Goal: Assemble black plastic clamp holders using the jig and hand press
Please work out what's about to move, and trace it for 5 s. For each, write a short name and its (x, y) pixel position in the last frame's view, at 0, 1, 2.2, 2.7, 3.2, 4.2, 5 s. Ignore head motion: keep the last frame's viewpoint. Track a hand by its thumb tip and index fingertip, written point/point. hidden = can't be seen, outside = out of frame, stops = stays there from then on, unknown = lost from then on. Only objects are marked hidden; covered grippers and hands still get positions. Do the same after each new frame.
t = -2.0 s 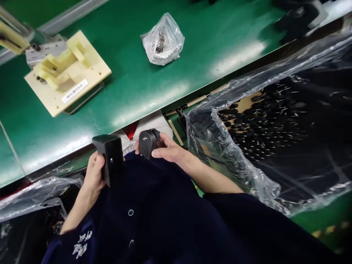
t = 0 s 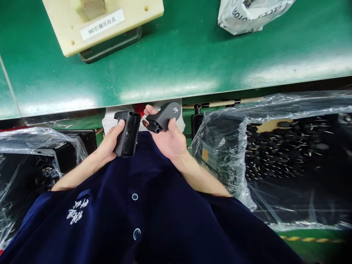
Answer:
black rectangular holder body: (128, 133) (126, 132) (112, 133) (115, 129) (113, 130) (110, 134) (114, 131)
black clamp with star knob: (164, 117) (144, 155) (140, 153) (137, 139) (135, 138) (134, 136) (127, 129)
left hand: (123, 117)/(132, 130) (127, 139)/(136, 126) (98, 123)/(123, 124) (125, 135)/(120, 131) (118, 132)/(121, 131) (118, 140)/(113, 140) (116, 118)/(117, 125)
right hand: (170, 117)/(147, 110) (136, 162)/(133, 153) (145, 163)/(140, 150) (129, 150)/(134, 130) (128, 149)/(137, 140) (131, 146)/(134, 139) (133, 135)/(131, 130)

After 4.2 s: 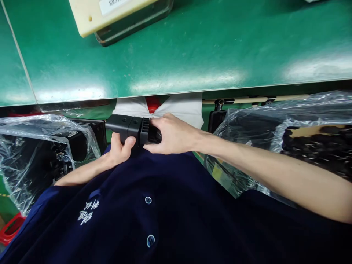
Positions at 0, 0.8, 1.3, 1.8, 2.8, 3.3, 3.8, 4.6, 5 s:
black rectangular holder body: (124, 128) (128, 125) (120, 116) (127, 123) (67, 89) hidden hidden hidden hidden
black clamp with star knob: (149, 132) (140, 123) (138, 127) (135, 147) (105, 130) (141, 128) (158, 130) (277, 83) hidden
left hand: (133, 136)/(126, 134) (131, 111)/(131, 118) (126, 112)/(123, 122) (113, 107)/(131, 117) (21, 60)/(93, 74) unknown
right hand: (146, 142)/(149, 135) (148, 130)/(145, 125) (143, 134)/(142, 125) (143, 164)/(139, 163) (161, 166)/(167, 162) (154, 135)/(154, 117) (144, 147)/(148, 116) (264, 44)/(239, 39) unknown

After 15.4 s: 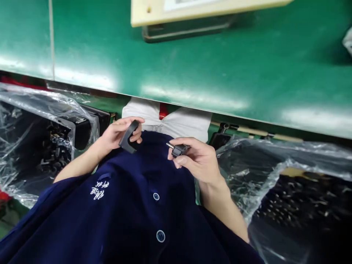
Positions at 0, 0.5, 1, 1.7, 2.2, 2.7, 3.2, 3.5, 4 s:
black curved clamp bracket: (129, 136) (148, 143) (156, 137) (271, 13) outside outside outside outside outside
black star knob screw: (179, 150) (174, 149) (169, 137) (298, 25) hidden hidden hidden hidden outside
left hand: (131, 123)/(139, 121) (156, 132)/(157, 131) (163, 123)/(164, 130) (173, 110)/(187, 97) (159, 104)/(170, 94) (182, 103)/(188, 101) (189, 12)/outside outside (175, 78)/(183, 63)
right hand: (173, 158)/(166, 141) (171, 155)/(161, 142) (166, 137)/(170, 131) (225, 42)/outside outside outside outside outside outside

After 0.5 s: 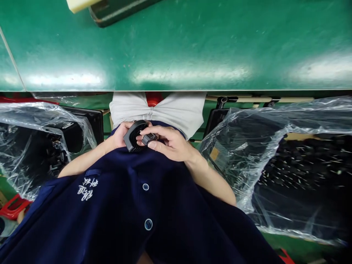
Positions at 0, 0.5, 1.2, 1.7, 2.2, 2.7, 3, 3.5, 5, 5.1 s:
black curved clamp bracket: (134, 136) (138, 129) outside outside outside outside outside outside stops
black star knob screw: (150, 139) (148, 126) outside hidden hidden hidden hidden hidden hidden hidden
small metal clip: hidden hidden hidden hidden hidden hidden hidden hidden (176, 74) (172, 81)
left hand: (140, 123)/(142, 122) (144, 113)/(147, 119) (136, 100)/(145, 84) (122, 96)/(127, 84) (141, 91)/(149, 87) outside outside (136, 65)/(140, 46) (164, 81)/(188, 83) (164, 82)/(186, 84)
right hand: (148, 145)/(139, 133) (144, 127)/(150, 120) (155, 14)/outside outside outside unknown

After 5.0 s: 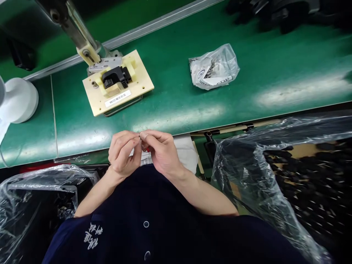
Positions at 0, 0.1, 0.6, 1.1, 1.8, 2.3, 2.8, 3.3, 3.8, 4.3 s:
small metal clip: (140, 138) (139, 140) (136, 135) (132, 138) (117, 122) (99, 68) (103, 70) stops
left hand: (138, 140)/(142, 141) (138, 140)/(143, 142) (134, 135)/(127, 124) (133, 136)/(127, 128) (114, 122)/(113, 114) (93, 69)/(86, 56) (99, 69)/(84, 48) (96, 66)/(93, 58) (97, 71)/(92, 57) (98, 70)/(93, 57)
right hand: (140, 134)/(140, 140) (140, 135)/(139, 141) (139, 135)/(134, 141) (134, 137)/(131, 141) (118, 120)/(119, 126) (99, 67)/(102, 75) stops

